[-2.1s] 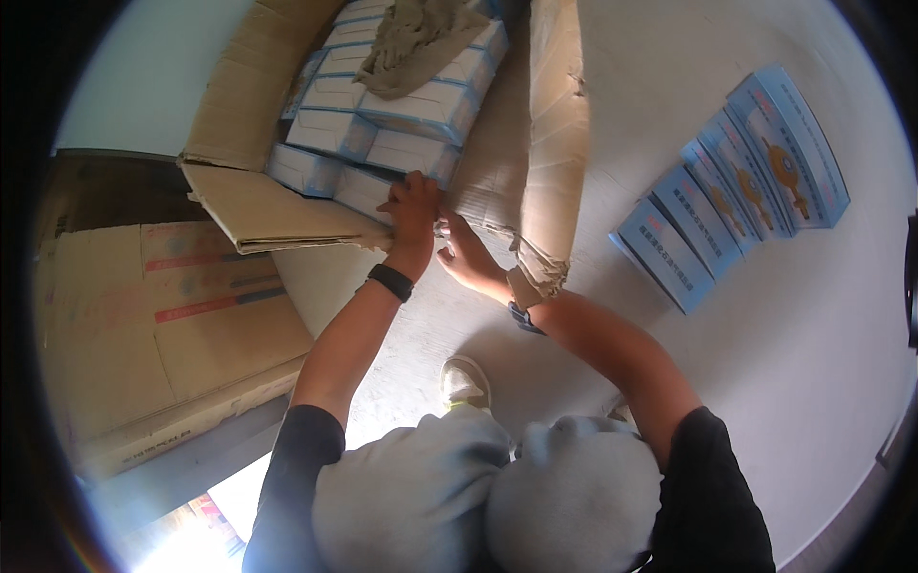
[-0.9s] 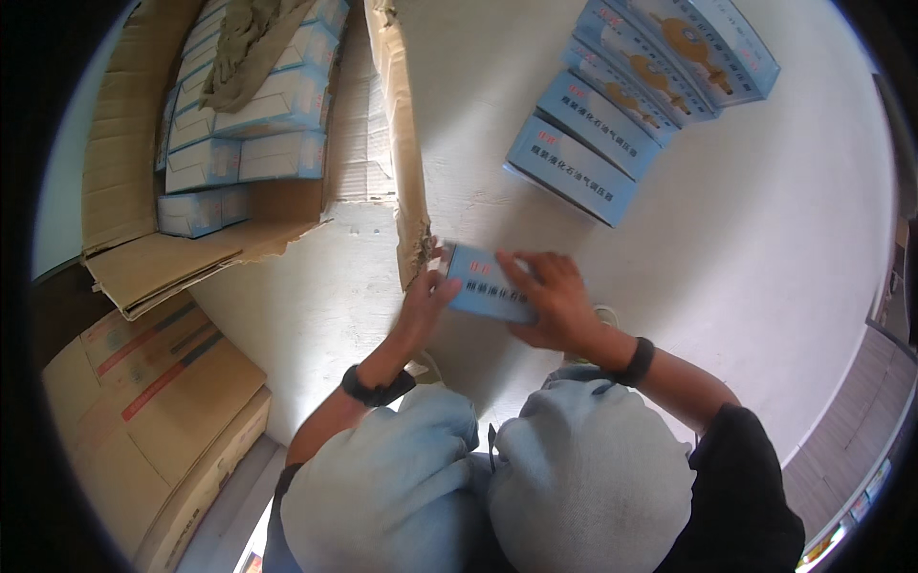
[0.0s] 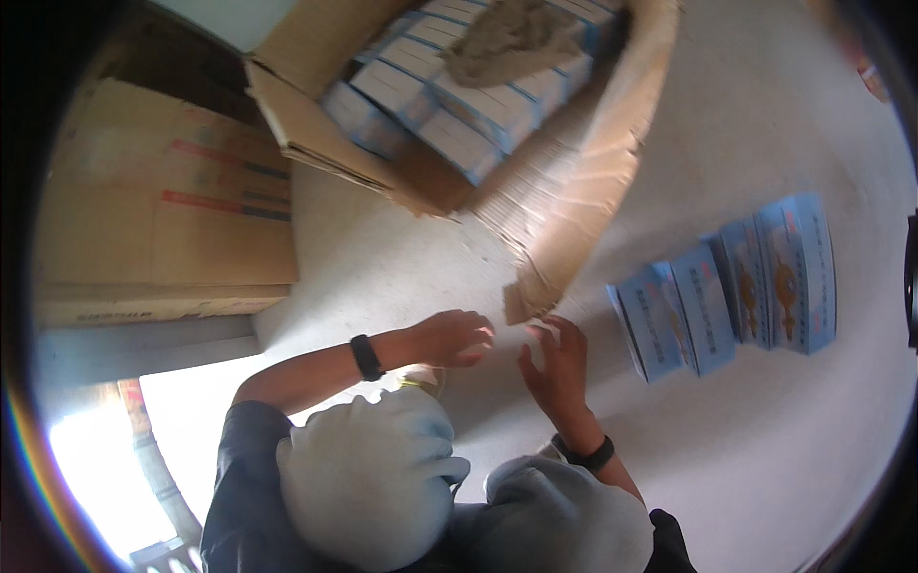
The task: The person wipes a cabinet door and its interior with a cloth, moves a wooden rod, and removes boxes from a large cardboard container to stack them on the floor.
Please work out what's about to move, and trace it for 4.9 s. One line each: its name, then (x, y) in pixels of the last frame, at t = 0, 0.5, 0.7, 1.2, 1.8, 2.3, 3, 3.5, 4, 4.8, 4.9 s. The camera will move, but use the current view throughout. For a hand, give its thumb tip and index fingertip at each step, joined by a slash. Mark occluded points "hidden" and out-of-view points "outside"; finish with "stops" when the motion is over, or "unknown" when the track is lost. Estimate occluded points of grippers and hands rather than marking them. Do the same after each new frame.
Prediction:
light blue regulator box: (485, 110) (485, 110) (485, 110) (485, 110) (475, 115) (568, 31) (642, 352) (628, 323) (658, 316) (656, 332) (656, 332)
light blue regulator box: (536, 89) (536, 89) (536, 89) (536, 89) (489, 88) (669, 84) (722, 380) (714, 313) (732, 289) stops
left hand: (478, 356)/(488, 343) (515, 181)/(483, 137) (537, 153)/(483, 142) (491, 119)/(498, 133) (429, 101)/(452, 122) (451, 39)/(579, 88) (644, 294)/(660, 308) (622, 291)/(621, 297) (663, 315)/(630, 323) (541, 120)/(545, 119) (537, 123)/(533, 117)
right hand: (534, 350)/(535, 329) (512, 57)/(515, 42) (542, 49)/(564, 53) (569, 77)/(584, 105) (533, 60)/(571, 74) (648, 134)/(664, 54) (651, 390)/(615, 446) (681, 365)/(666, 378) (677, 361)/(691, 332) (575, 80)/(605, 57) (574, 97)/(604, 63)

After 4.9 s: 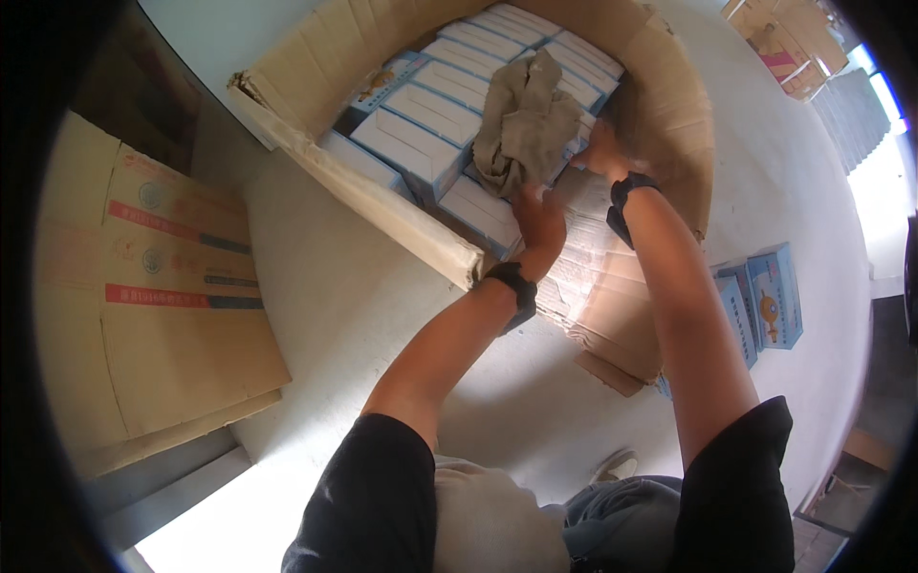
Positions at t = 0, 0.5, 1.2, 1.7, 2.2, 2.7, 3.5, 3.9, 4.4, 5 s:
light blue regulator box: (575, 136) (567, 142) (636, 176) (753, 306) (739, 293) (756, 310) stops
crumpled khaki cloth: (524, 123) (524, 123) (524, 123) (524, 123) (524, 123) (498, 195) (586, 74) (422, 104) stops
left hand: (551, 190)/(540, 182) (546, 192)/(516, 188) (649, 186)/(611, 159) (749, 304)/(739, 281) (727, 325)/(714, 272) (573, 235)/(569, 206) (648, 198)/(620, 120) (513, 223)/(454, 212) (466, 240)/(428, 233) (490, 243)/(468, 232)
right hand: (570, 158)/(594, 124) (561, 162)/(593, 128) (703, 199)/(685, 179) (808, 313)/(767, 313) (786, 336)/(744, 348) (767, 309)/(764, 321) (583, 123)/(576, 101) (438, 129)/(476, 83) (418, 206)/(480, 122) (485, 200)/(528, 175)

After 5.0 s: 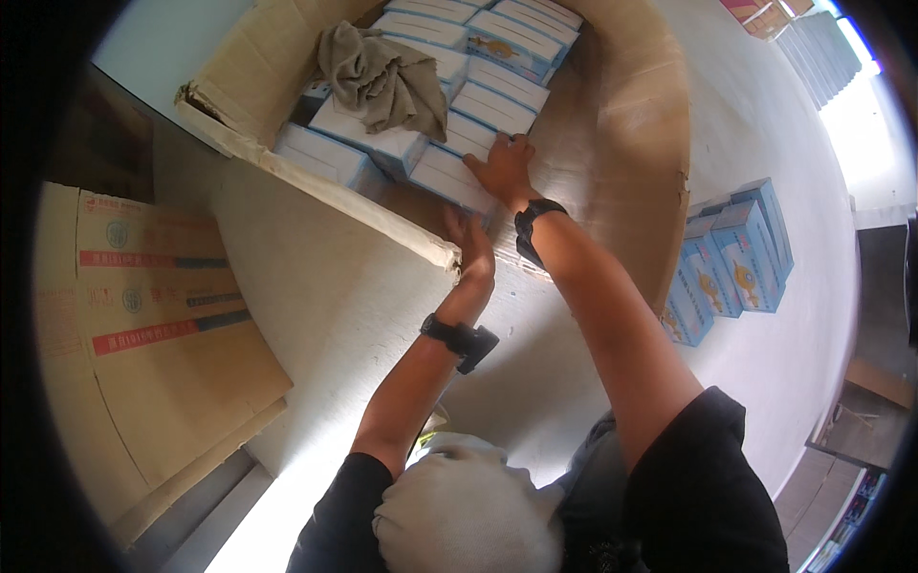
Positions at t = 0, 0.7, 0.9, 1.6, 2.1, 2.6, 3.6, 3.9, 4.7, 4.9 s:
light blue regulator box: (452, 180) (445, 191) (451, 188) (484, 218) (480, 230) (472, 231) (770, 315) (748, 318) (707, 323) (687, 311)
light blue regulator box: (466, 139) (466, 139) (466, 139) (494, 166) (493, 177) (473, 167) (832, 274) (795, 319) (738, 311) (728, 298)
left hand: (474, 210)/(449, 202) (477, 233)/(439, 209) (488, 222)/(450, 204) (460, 196)/(472, 201) (481, 217)/(450, 224) (490, 229)/(452, 234) (693, 285)/(754, 281) (708, 306)/(729, 302) (684, 296)/(680, 269) (676, 287)/(676, 255)
right hand: (463, 167)/(503, 137) (460, 238)/(488, 154) (469, 230)/(495, 150) (495, 151)/(522, 171) (505, 197)/(513, 160) (489, 194)/(497, 149) (822, 278)/(850, 240) (744, 344)/(790, 312) (716, 340)/(741, 331) (689, 338)/(706, 330)

